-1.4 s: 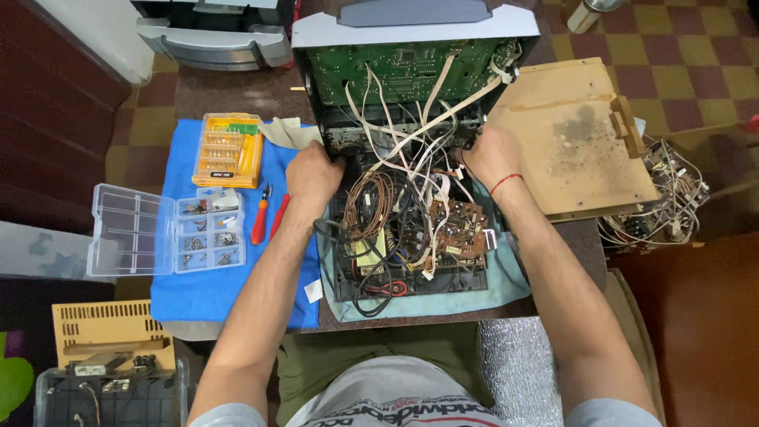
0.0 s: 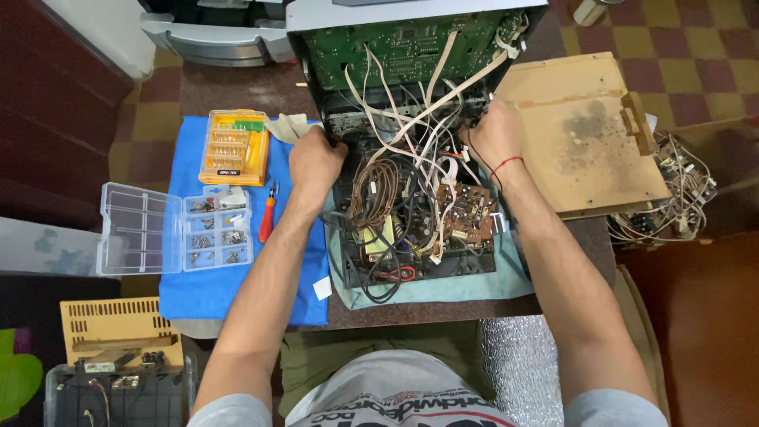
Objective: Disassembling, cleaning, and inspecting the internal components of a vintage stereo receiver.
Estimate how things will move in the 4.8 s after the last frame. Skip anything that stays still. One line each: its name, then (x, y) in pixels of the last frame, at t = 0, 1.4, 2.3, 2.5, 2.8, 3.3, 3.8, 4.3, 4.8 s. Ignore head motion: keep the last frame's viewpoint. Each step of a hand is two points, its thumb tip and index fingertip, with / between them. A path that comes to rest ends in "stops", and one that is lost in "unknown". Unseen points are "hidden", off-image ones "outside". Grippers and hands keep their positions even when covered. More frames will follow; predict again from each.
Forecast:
open stereo receiver chassis: (413, 152) (417, 154) (416, 155) (414, 154) (412, 158) (398, 154) (412, 153) (407, 157) (407, 157)
left hand: (340, 147)/(326, 145) (343, 153)/(327, 151) (341, 151)/(336, 122) (343, 143)/(339, 119) (334, 145)/(325, 100) (292, 110)/(284, 62) (398, 71)/(407, 51) (393, 82)/(399, 52) (307, 121)/(289, 84)
right hand: (466, 132)/(467, 123) (471, 142)/(477, 116) (470, 157)/(467, 129) (498, 139)/(489, 130) (500, 112)/(496, 111) (499, 114)/(504, 138) (502, 165)/(492, 150) (511, 187)/(500, 174) (492, 258)/(493, 218)

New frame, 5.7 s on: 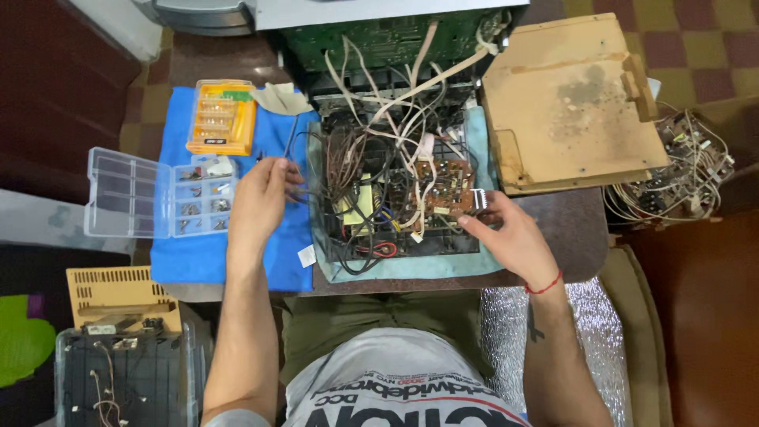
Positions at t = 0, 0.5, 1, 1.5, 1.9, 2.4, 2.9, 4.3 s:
left hand: (281, 162)/(300, 172) (315, 232)/(318, 229) (318, 226)/(316, 227) (315, 224)/(313, 227) (313, 224)/(314, 225) (288, 210)/(296, 179) (317, 174)/(323, 156) (485, 286)/(523, 280)
right hand: (459, 221)/(476, 201) (452, 218)/(474, 206) (453, 225)/(470, 207) (462, 225)/(480, 210) (461, 220)/(474, 208) (476, 226)/(488, 189) (472, 220)/(480, 192) (522, 228)/(515, 211)

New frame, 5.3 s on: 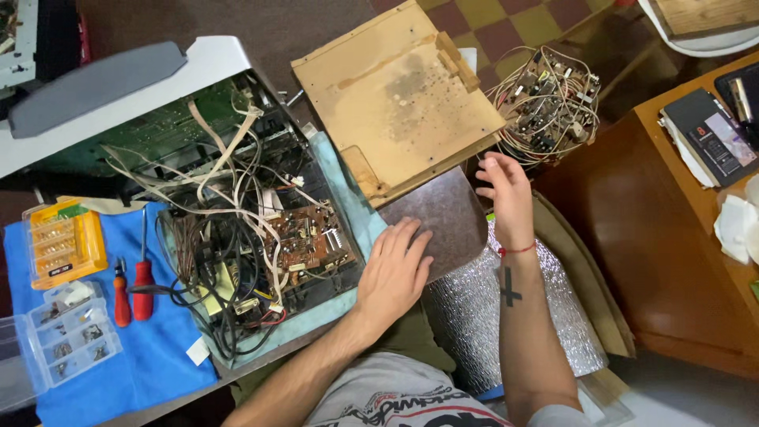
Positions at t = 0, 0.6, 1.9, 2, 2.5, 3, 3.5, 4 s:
stacked stained fiberboard panels: (397, 101) (398, 96) (437, 117) (446, 123) (460, 136) (493, 163) (434, 239) (72, 315)
left hand: (431, 258)/(430, 233) (422, 241)/(410, 206) (414, 248)/(382, 203) (411, 241)/(376, 198) (412, 239)/(395, 208) (381, 275)/(387, 227) (294, 403)/(305, 303) outside
right hand: (490, 158)/(488, 154) (489, 122)/(481, 131) (501, 168)/(501, 163) (504, 176)/(504, 168) (530, 203)/(529, 187) (582, 234)/(580, 198) (551, 297)/(559, 230) (241, 344)/(230, 289)

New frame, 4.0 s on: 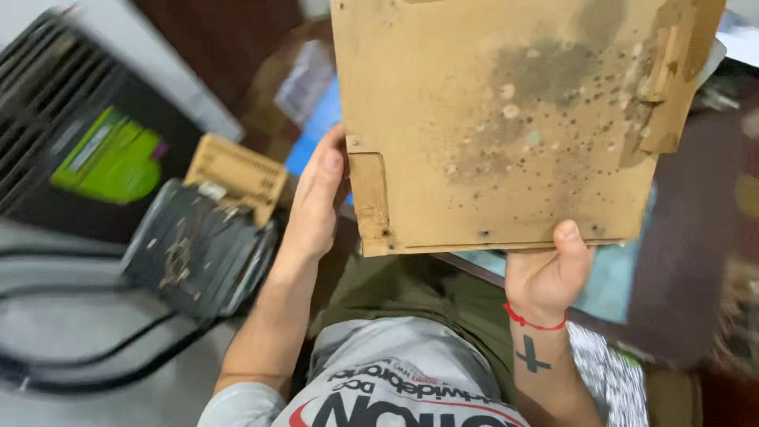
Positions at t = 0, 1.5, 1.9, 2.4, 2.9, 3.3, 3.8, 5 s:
stacked stained fiberboard panels: (504, 101) (220, 127) (175, 147) (163, 161) (189, 167) (202, 156) (202, 154) (187, 210)
left hand: (330, 151)/(355, 118) (142, 179)/(142, 168) (92, 191)/(102, 183) (101, 218)/(87, 209) (138, 226)/(131, 220) (142, 210)/(139, 205) (142, 205)/(140, 202) (139, 237)/(130, 239)
right hand: (573, 221)/(597, 182) (277, 161)/(287, 137) (232, 170)/(242, 149) (220, 171)/(232, 151) (228, 188)/(237, 166) (248, 188)/(256, 170) (244, 181)/(249, 163) (237, 194)/(247, 176)

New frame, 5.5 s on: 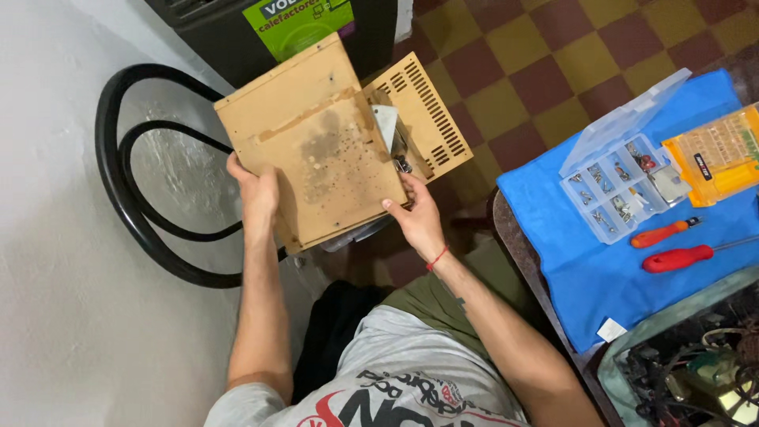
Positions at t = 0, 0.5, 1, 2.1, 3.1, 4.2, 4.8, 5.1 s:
stacked stained fiberboard panels: (312, 146) (304, 153) (307, 161) (660, 362) stops
left hand: (274, 167)/(234, 154) (259, 177)/(229, 165) (270, 182)/(235, 165) (430, 190)/(450, 169) (650, 289)/(667, 281) outside outside outside
right hand: (381, 204)/(400, 173) (372, 211)/(387, 181) (374, 210)/(394, 189) (481, 249)/(473, 234) (695, 411)/(697, 398) outside outside outside

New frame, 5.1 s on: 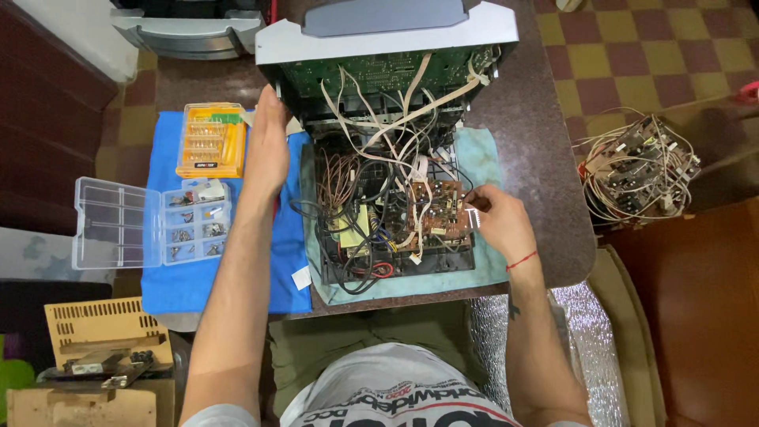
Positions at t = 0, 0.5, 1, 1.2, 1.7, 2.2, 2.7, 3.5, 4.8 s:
left hand: (273, 98)/(275, 86) (273, 88)/(272, 82) (264, 103)/(273, 88) (259, 107)/(272, 90) (276, 105)/(270, 82) (268, 120)/(289, 111) (292, 133)/(303, 137) (298, 121)/(299, 126) (277, 75)/(285, 71)
right hand: (460, 207)/(467, 202) (463, 208)/(465, 203) (463, 202)/(465, 200) (463, 200)/(466, 195) (474, 195)/(470, 206) (464, 174)/(461, 180) (470, 161)/(463, 158) (466, 164)/(467, 152) (460, 157)/(457, 151)

